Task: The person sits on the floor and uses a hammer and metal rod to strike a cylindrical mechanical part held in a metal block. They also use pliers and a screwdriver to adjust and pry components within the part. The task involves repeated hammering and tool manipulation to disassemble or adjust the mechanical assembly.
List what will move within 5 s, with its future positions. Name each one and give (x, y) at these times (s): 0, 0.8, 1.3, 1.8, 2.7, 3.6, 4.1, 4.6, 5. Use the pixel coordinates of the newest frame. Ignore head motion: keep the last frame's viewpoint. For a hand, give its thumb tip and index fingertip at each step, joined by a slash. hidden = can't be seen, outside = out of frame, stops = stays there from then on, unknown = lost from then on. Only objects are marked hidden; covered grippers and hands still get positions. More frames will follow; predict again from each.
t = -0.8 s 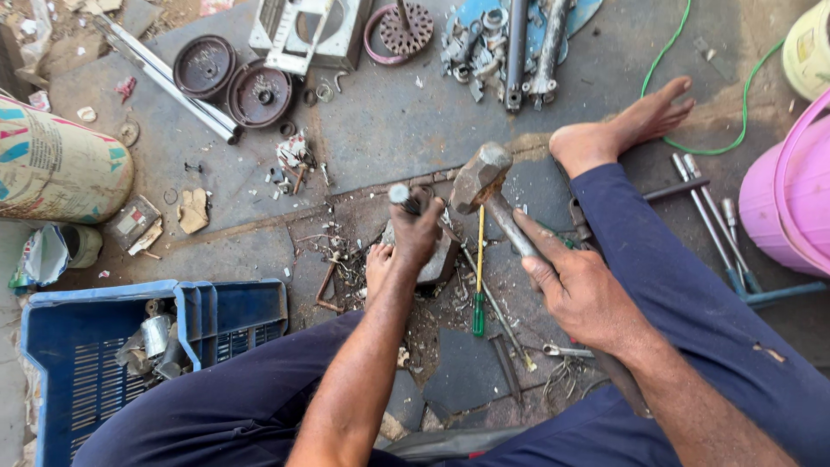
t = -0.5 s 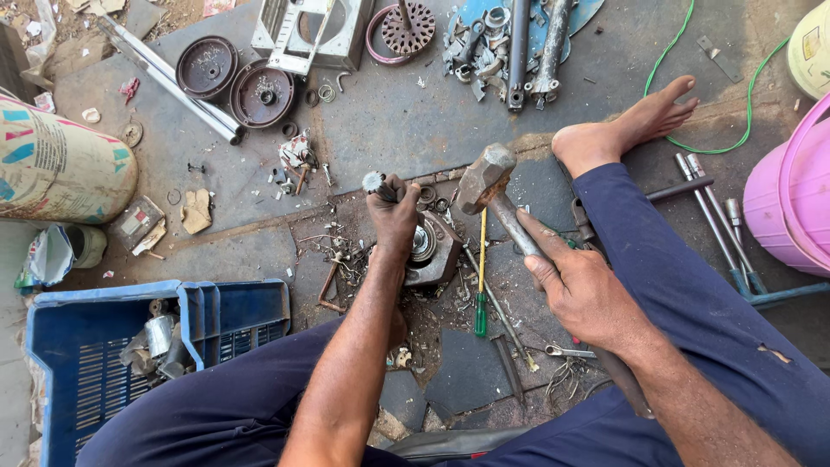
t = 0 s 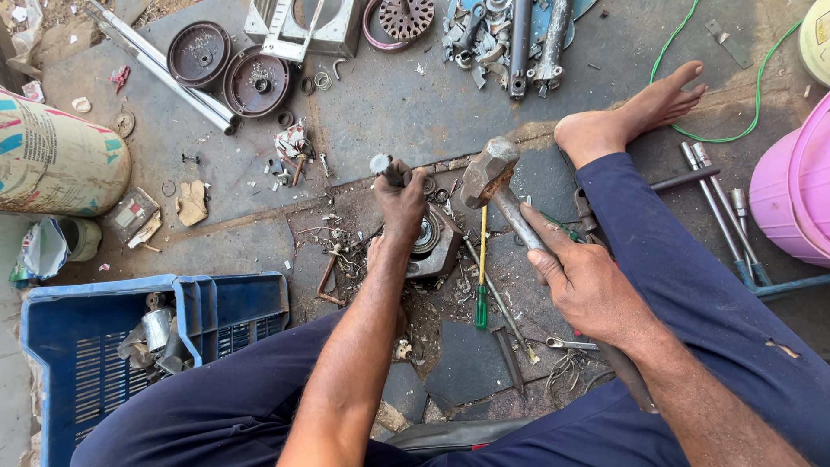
sledge hammer with metal handle: (534, 244) (534, 243) (536, 242) (542, 244) (544, 276) stops
steel chisel rod: (396, 179) (402, 179) (496, 299) (493, 336) stops
long yellow screwdriver with green handle: (482, 259) (482, 259) (482, 259) (482, 259) (487, 228) (532, 335) (541, 279) (565, 274) (613, 276)
round metal mechanical part with cylindrical hub: (423, 233) (423, 233) (423, 233) (416, 229) (405, 221) (370, 206) (311, 212) (292, 226) (324, 227)
left hand: (419, 173)/(413, 185) (432, 177)/(420, 190) (503, 299)/(491, 282) (437, 233)/(395, 218) (415, 219)/(389, 197) (426, 196)/(372, 149) (401, 199)/(346, 157) (396, 200)/(327, 173) (420, 209)/(355, 176)
right hand: (532, 255)/(526, 204) (532, 257)/(527, 209) (537, 253)/(542, 221) (551, 274)/(558, 247) (485, 235)/(489, 237) (611, 331)/(607, 307) (656, 290)/(648, 265) (681, 292)/(671, 271) (696, 305)/(682, 287)

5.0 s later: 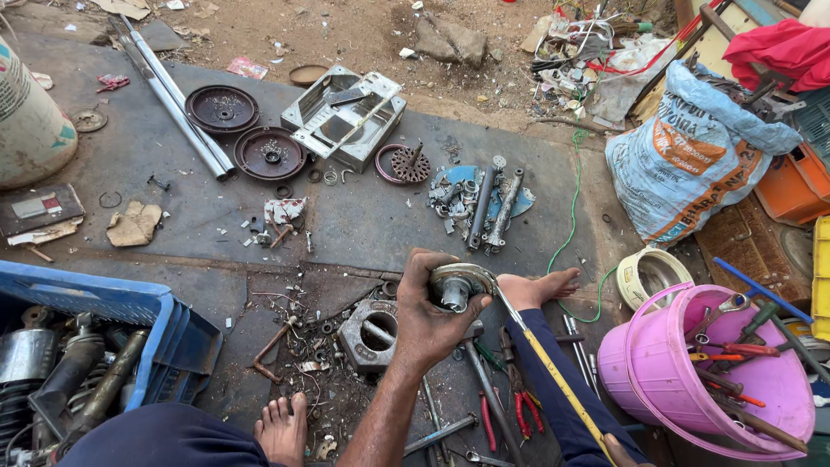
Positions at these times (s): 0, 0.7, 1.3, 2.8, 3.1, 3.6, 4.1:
long yellow screwdriver with green handle: (563, 385) (567, 404) (565, 402) (645, 410) (654, 415) (639, 426) (639, 441)
round metal mechanical part with cylindrical hub: (459, 288) (466, 297) (470, 299) (484, 324) (491, 330) (491, 331) (495, 342)
left hand: (491, 299)/(453, 265) (495, 315)/(467, 273) (501, 315)/(470, 273) (504, 344)/(492, 302) (508, 357)/(506, 312) (510, 355)/(507, 312) (514, 366)/(510, 324)
right hand: (585, 430)/(583, 411) outside/(613, 448) outside/(620, 464) outside/(720, 436) outside/(724, 444) outside/(704, 460) outside

